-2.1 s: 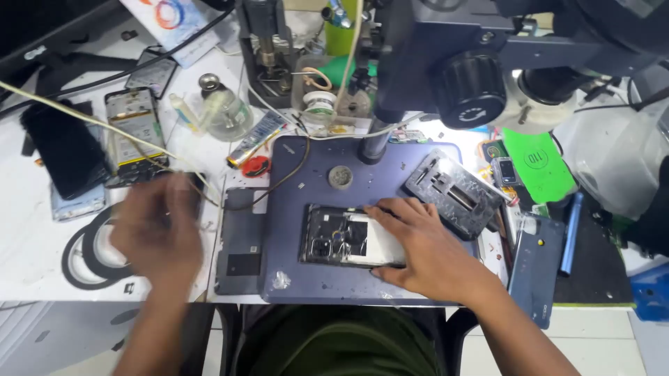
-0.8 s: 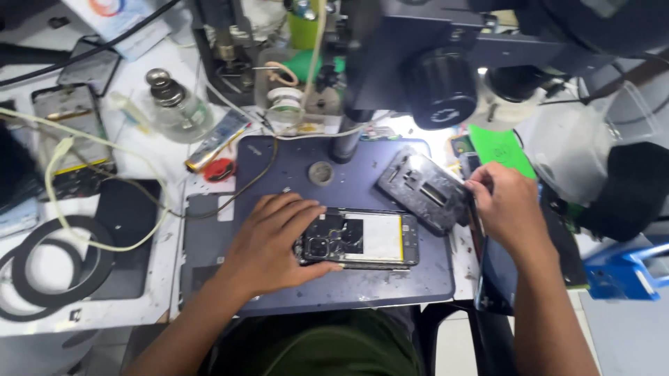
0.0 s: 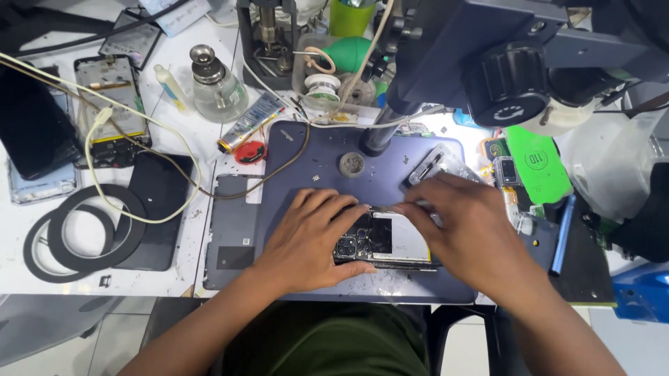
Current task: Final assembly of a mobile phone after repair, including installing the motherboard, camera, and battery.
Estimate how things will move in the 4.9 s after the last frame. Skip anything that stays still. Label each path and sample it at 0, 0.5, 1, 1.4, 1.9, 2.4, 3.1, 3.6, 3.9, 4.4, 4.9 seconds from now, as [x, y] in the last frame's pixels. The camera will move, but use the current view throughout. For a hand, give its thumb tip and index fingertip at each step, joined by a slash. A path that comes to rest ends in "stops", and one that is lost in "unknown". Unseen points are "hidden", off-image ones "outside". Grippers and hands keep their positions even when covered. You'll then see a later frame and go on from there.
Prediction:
slim metal pry tool: [389, 209] [368, 208] [371, 208] [380, 203] [394, 187] [354, 203] [345, 202] [351, 200] [380, 199] hidden hidden
left hand: [373, 269]/[366, 207] [372, 270]/[364, 208] [372, 269]/[360, 205] [368, 229]/[361, 207] [350, 197]/[346, 200] [350, 271]/[345, 206] [348, 272]/[340, 205] [340, 220]/[339, 208] [337, 210]/[341, 210] [340, 214]/[340, 213] [334, 231]/[347, 222]
right hand: [400, 206]/[408, 206] [376, 198]/[391, 203] [388, 200]/[366, 187] [394, 200]/[376, 201] [391, 187]/[387, 188] [360, 195]/[369, 196] [373, 210]/[336, 202] [364, 195]/[356, 205] [369, 204]/[375, 206] [354, 215]/[371, 216] [358, 220]/[366, 229]

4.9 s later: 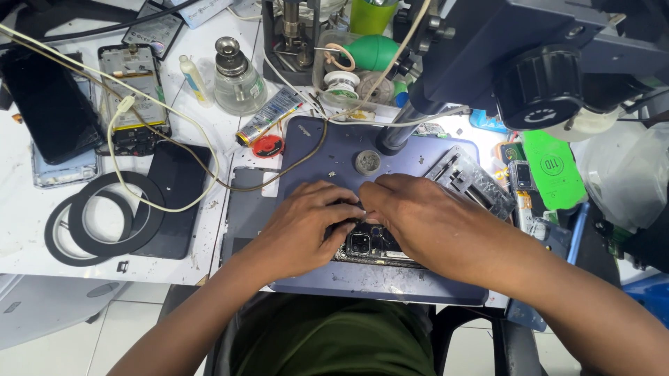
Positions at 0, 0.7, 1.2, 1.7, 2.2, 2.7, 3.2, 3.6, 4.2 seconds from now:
slim metal pry tool: hidden hidden [367, 216] [396, 206] [436, 203] [442, 206] [440, 207] [426, 204] [413, 201]
left hand: [351, 225]/[364, 218] [355, 261]/[360, 217] [356, 263]/[360, 213] [362, 226]/[356, 222] [355, 208]/[354, 206] [358, 205]/[353, 209] [378, 210]/[378, 212] [324, 191]/[327, 192] [289, 205]/[288, 197]
right hand: [379, 215]/[386, 225] [410, 221]/[352, 214] [380, 222]/[360, 212] [393, 211]/[388, 210] [435, 201]/[440, 200] [437, 203]/[440, 204] [437, 204]/[440, 208] [424, 201]/[430, 204] [409, 198]/[414, 200]

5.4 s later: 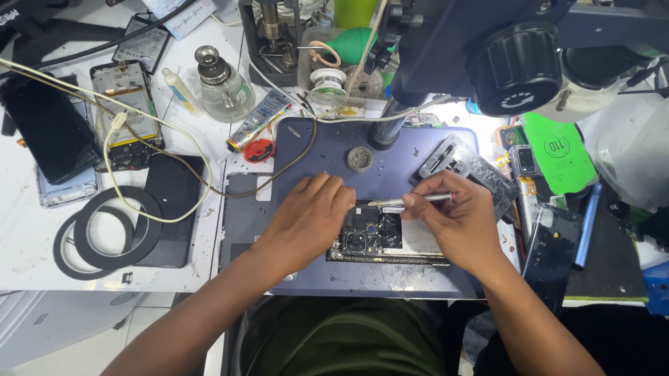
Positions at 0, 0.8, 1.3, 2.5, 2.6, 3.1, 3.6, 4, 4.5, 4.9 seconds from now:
slim metal pry tool: [410, 201] [389, 205] [359, 208] [380, 195] [394, 190] [389, 204] [351, 214] [359, 213] [370, 212] [380, 211]
left hand: [346, 204]/[342, 207] [357, 229]/[346, 207] [356, 229]/[345, 206] [351, 206]/[341, 206] [347, 206]/[339, 208] [294, 196]/[288, 203] [246, 204]/[246, 208] [347, 234]/[331, 209] [350, 220]/[344, 211] [348, 211]/[335, 215]
right hand: [403, 199]/[410, 202] [387, 205]/[385, 208] [373, 210]/[367, 210] [384, 201]/[376, 197] [399, 195]/[399, 191] [380, 208]/[389, 208] [352, 211]/[385, 201] [380, 211]/[339, 210] [360, 208]/[359, 207] [379, 211]/[386, 213]

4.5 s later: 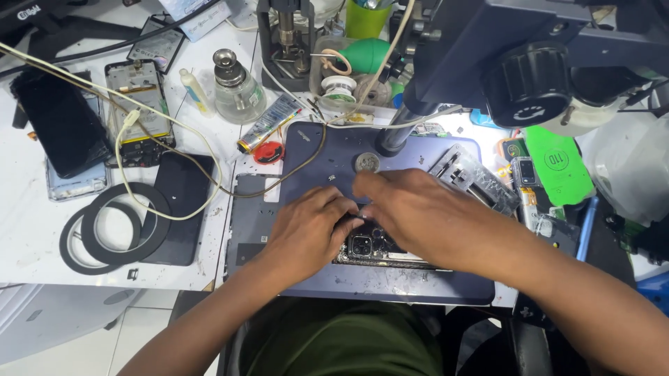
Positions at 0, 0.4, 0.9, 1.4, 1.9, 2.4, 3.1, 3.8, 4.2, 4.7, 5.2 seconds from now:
slim metal pry tool: [382, 212] [392, 211] [387, 217] [382, 224] [377, 230] [424, 225] [403, 230] hidden hidden [411, 210] [405, 215]
left hand: [359, 221]/[353, 212] [357, 212]/[345, 215] [259, 204]/[252, 212] [315, 223]/[306, 218] [368, 237]/[366, 228] [321, 207]/[311, 210] [310, 217]/[294, 218] [392, 251]/[385, 221] [388, 243]/[382, 223] [379, 220]/[374, 218] [376, 224]/[375, 221]
right hand: [373, 208]/[371, 207] [392, 211]/[398, 213] [371, 231]/[401, 220] [367, 240]/[378, 224] [392, 231]/[386, 237] [421, 227]/[428, 229] [409, 226]/[431, 226] [422, 229]/[388, 228] [410, 229]/[392, 221] [413, 220]/[421, 215] [408, 223]/[414, 221]

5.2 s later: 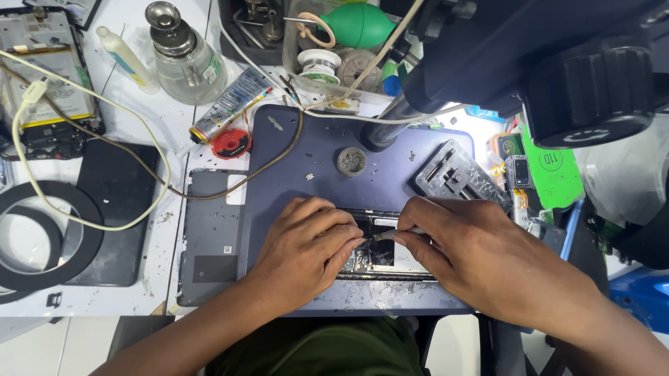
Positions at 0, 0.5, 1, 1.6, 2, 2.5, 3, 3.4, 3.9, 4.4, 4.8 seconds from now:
slim metal pry tool: [395, 233] [381, 241] [391, 240] [417, 232] [367, 245] hidden hidden hidden hidden hidden hidden
left hand: [360, 238]/[359, 235] [349, 235]/[359, 231] [362, 242]/[364, 235] [346, 236]/[341, 233] [221, 224]/[223, 221] [343, 284]/[336, 241] [343, 279]/[336, 239] [342, 278]/[336, 241] [340, 276]/[333, 234] [345, 274]/[341, 240] [344, 282]/[336, 238]
right hand: [399, 244]/[405, 239] [388, 252]/[373, 228] [392, 266]/[378, 224] [421, 241]/[421, 235] [368, 255]/[376, 242] [347, 261]/[364, 256] [344, 260]/[367, 261] [338, 255]/[380, 257] [330, 279]/[344, 261] [342, 283]/[345, 252] [363, 265]/[322, 248]

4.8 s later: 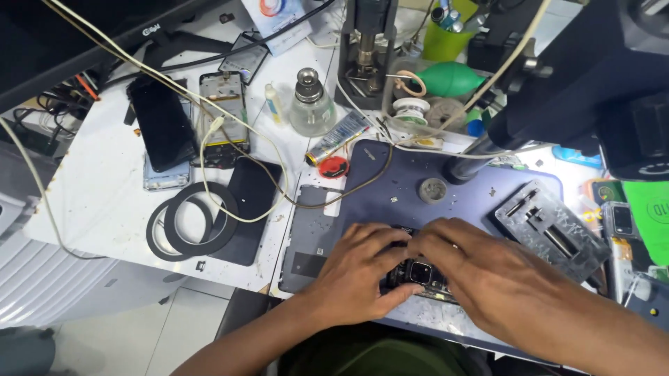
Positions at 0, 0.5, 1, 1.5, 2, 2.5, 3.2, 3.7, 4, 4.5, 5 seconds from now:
opened phone with exposed battery: [424, 272] [424, 272] [424, 272] [424, 272] [424, 272] [424, 272] [445, 255] [470, 268] stops
slim metal pry tool: hidden [445, 256] [454, 275] [434, 276] [413, 276] hidden hidden [472, 285] [471, 285] [448, 288] [450, 287]
left hand: [420, 289]/[416, 250] [418, 260]/[411, 258] [396, 255]/[399, 261] [396, 251]/[391, 260] [357, 238]/[366, 235] [292, 227]/[309, 221] [409, 283]/[404, 273] [410, 276]/[403, 276] [406, 269]/[397, 278] [404, 265]/[397, 271] [399, 262]/[397, 268]
right hand: [441, 271]/[406, 250] [466, 266]/[448, 251] [454, 283]/[454, 275] [403, 285]/[444, 287] [412, 302]/[413, 269] [451, 283]/[421, 286] [455, 289]/[426, 288] [484, 295]/[481, 286] [483, 293]/[481, 287] [452, 303]/[489, 315] [481, 297]/[461, 291]

